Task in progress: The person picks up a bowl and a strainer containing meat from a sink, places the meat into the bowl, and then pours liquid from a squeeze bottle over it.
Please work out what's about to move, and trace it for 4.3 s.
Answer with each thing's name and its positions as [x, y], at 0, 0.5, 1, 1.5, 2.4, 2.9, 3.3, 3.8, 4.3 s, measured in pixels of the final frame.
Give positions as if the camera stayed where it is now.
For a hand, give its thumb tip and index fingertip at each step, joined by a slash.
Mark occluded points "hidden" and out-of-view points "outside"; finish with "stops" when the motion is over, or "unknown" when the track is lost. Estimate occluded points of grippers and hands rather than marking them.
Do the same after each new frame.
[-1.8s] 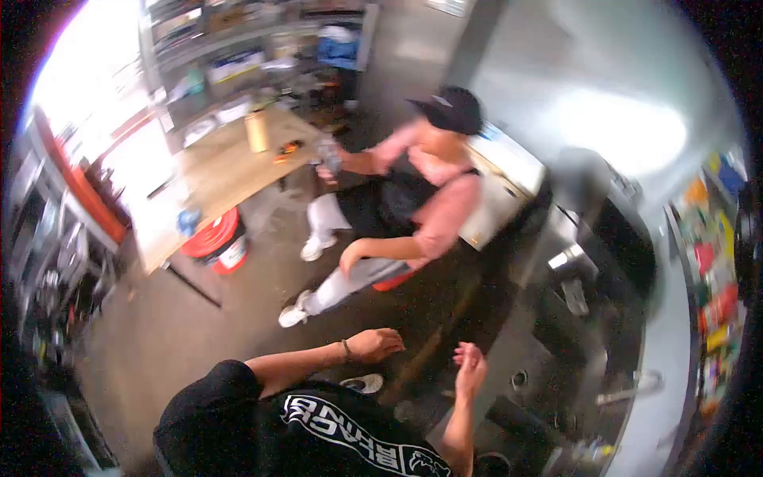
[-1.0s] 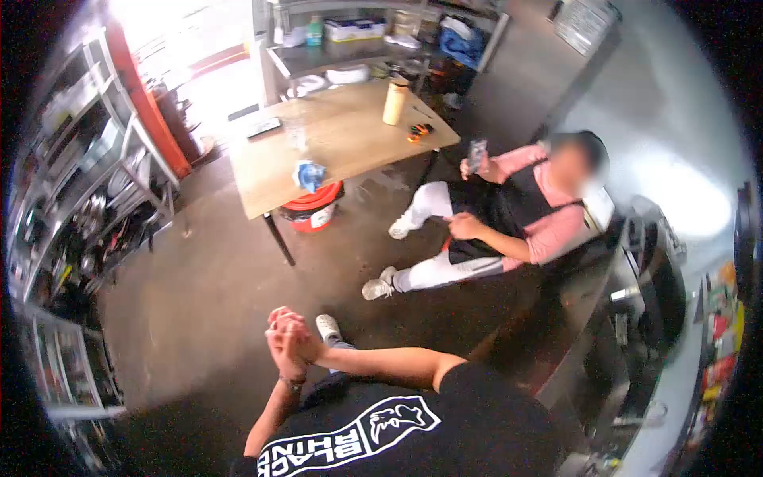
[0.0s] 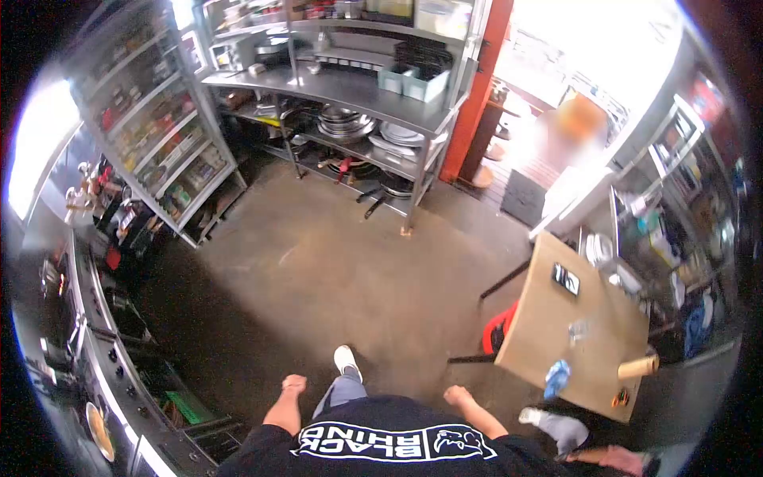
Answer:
large steel mixing bowl: [343, 122] [343, 122] [343, 122] [343, 122] [336, 129] [331, 121] [335, 123] [314, 120] [304, 131]
nested smaller steel bowls: [343, 114] [343, 114] [343, 114] [343, 114] [343, 114] [343, 114] [336, 120] [318, 117] [308, 133]
left hand: [302, 383]/[302, 384] [277, 313]/[277, 317] [295, 226]/[295, 229] [325, 120]/[322, 124] [322, 123]/[314, 117] [320, 110]/[318, 109] [320, 112]/[321, 110] [295, 125]/[297, 125] [283, 136]/[283, 136]
right hand: [447, 393]/[449, 394] [395, 290]/[394, 291] [406, 241]/[409, 243] [377, 209]/[378, 212] [335, 119]/[340, 122] [336, 114]/[344, 119] [340, 114]/[346, 116] [326, 110]/[334, 105] [318, 123]/[323, 130]

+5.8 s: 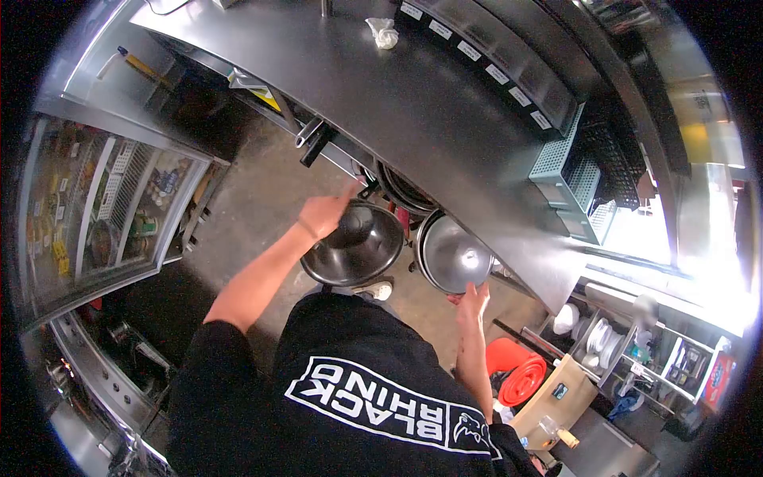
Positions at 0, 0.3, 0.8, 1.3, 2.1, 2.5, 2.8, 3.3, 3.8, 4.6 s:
large steel mixing bowl: [352, 244] [358, 225] [375, 242] [381, 261] [411, 354] [411, 381] [407, 421] [343, 452] outside outside
nested smaller steel bowls: [454, 252] [449, 246] [419, 197] [412, 195] [412, 195] hidden hidden hidden hidden hidden
left hand: [335, 211]/[356, 179] [383, 204]/[405, 192] [372, 222]/[391, 205] [367, 234]/[386, 227] [410, 71]/[419, 58] [528, 291]/[532, 283] [442, 368]/[442, 363] [445, 390]/[448, 384] [440, 465]/[439, 465] [425, 474]/[424, 472]
right hand: [469, 280]/[474, 272] [466, 274]/[470, 267] [439, 208]/[442, 208] [411, 272]/[417, 268] [403, 377]/[397, 377] [400, 403]/[394, 401] [396, 435]/[392, 432] [342, 456]/[346, 454] outside outside

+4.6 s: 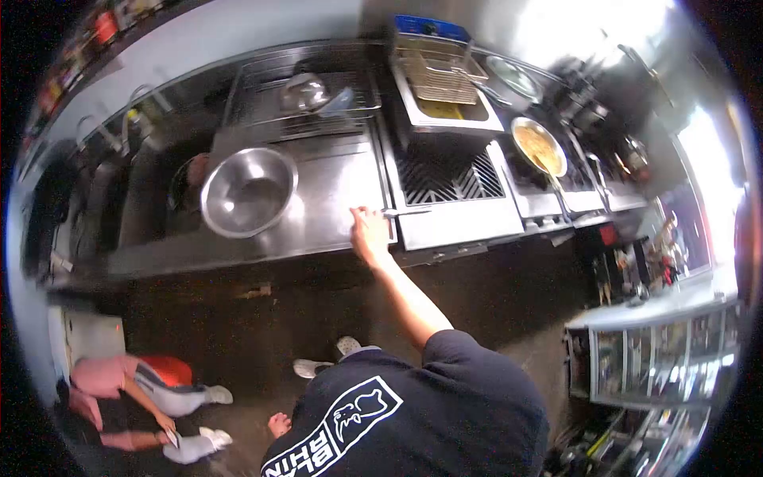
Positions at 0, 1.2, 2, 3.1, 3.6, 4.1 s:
metal spoon: [396, 212] [162, 217] hidden hidden hidden hidden
left hand: [281, 412]/[282, 410] [202, 404]/[207, 405] [189, 371]/[190, 372] [187, 376]/[191, 377] stops
right hand: [357, 221]/[354, 205] [170, 217]/[168, 221] [186, 208]/[192, 211] [193, 231]/[198, 231] [189, 171]/[188, 158] [192, 165]/[200, 161]

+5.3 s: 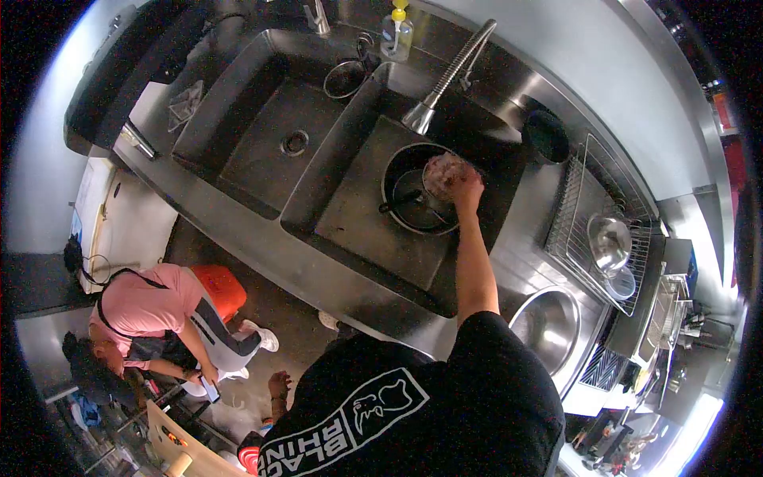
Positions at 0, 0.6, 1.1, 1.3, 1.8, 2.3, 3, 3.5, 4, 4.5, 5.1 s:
black-handled strainer of raw meat: [446, 178] [447, 178] [445, 175] [443, 178] [454, 174] [477, 177] [467, 249] [509, 317] [551, 296] [501, 280] [561, 277]
left hand: [286, 373]/[286, 372] [282, 373]/[284, 373] [283, 379]/[286, 379] [279, 375]/[280, 373] [283, 361]/[285, 360] [266, 339]/[271, 339] [268, 328]/[269, 329] [277, 312]/[276, 316] [277, 328]/[280, 328] [275, 339]/[277, 338] [290, 337]/[293, 335]
right hand: [452, 172]/[463, 167] [412, 185]/[406, 185] [422, 193]/[421, 192] [428, 201]/[423, 199] [446, 208]/[438, 209] [470, 223]/[459, 231] [457, 303]/[444, 310] [491, 361]/[474, 363] [523, 353]/[505, 354] [490, 328]/[475, 335] [540, 337]/[521, 343]

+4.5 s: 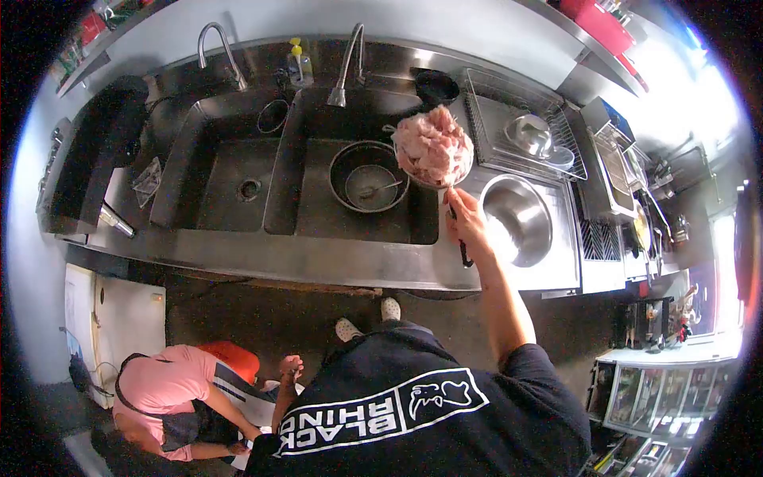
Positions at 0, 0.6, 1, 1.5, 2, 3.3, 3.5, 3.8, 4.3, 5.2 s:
black-handled strainer of raw meat: [433, 149] [458, 111] [428, 154] [475, 57] [415, 155] [428, 127] [451, 77] [462, 65] [420, 159] [419, 166]
left hand: [298, 359]/[300, 358] [311, 355]/[313, 354] [309, 353]/[311, 358] [315, 359]/[316, 356] [309, 357]/[310, 356] [312, 358]/[311, 358] [316, 355]/[314, 355] [317, 356]/[316, 351] [304, 356]/[308, 354] [313, 357]/[314, 356]
right hand: [451, 188]/[446, 205] [479, 158]/[474, 175] [447, 186]/[442, 200] [498, 108]/[488, 125] [438, 187]/[434, 202] [446, 166]/[443, 181] [476, 121]/[469, 138] [489, 111]/[480, 127] [440, 188]/[438, 202] [442, 196]/[440, 211]

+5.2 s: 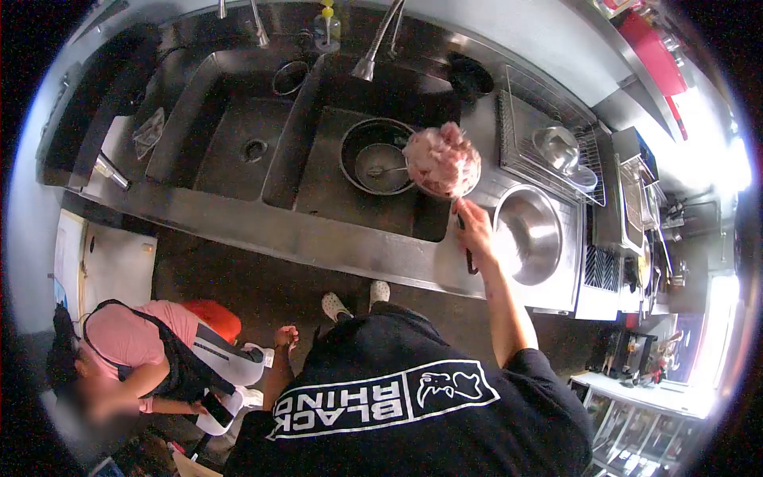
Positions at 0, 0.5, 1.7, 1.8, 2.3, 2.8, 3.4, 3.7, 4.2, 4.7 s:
black-handled strainer of raw meat: [442, 162] [515, 83] [533, 70] [521, 83] [442, 161] [552, 74] [438, 172] [504, 94] [465, 138] [470, 116]
right hand: [461, 200]/[455, 214] [537, 143]/[524, 153] [550, 140]/[535, 151] [542, 148]/[526, 160] [462, 197]/[456, 211] [565, 144]/[547, 154] [456, 209]/[451, 223] [528, 155]/[512, 170] [489, 189]/[480, 206] [494, 170]/[484, 187]

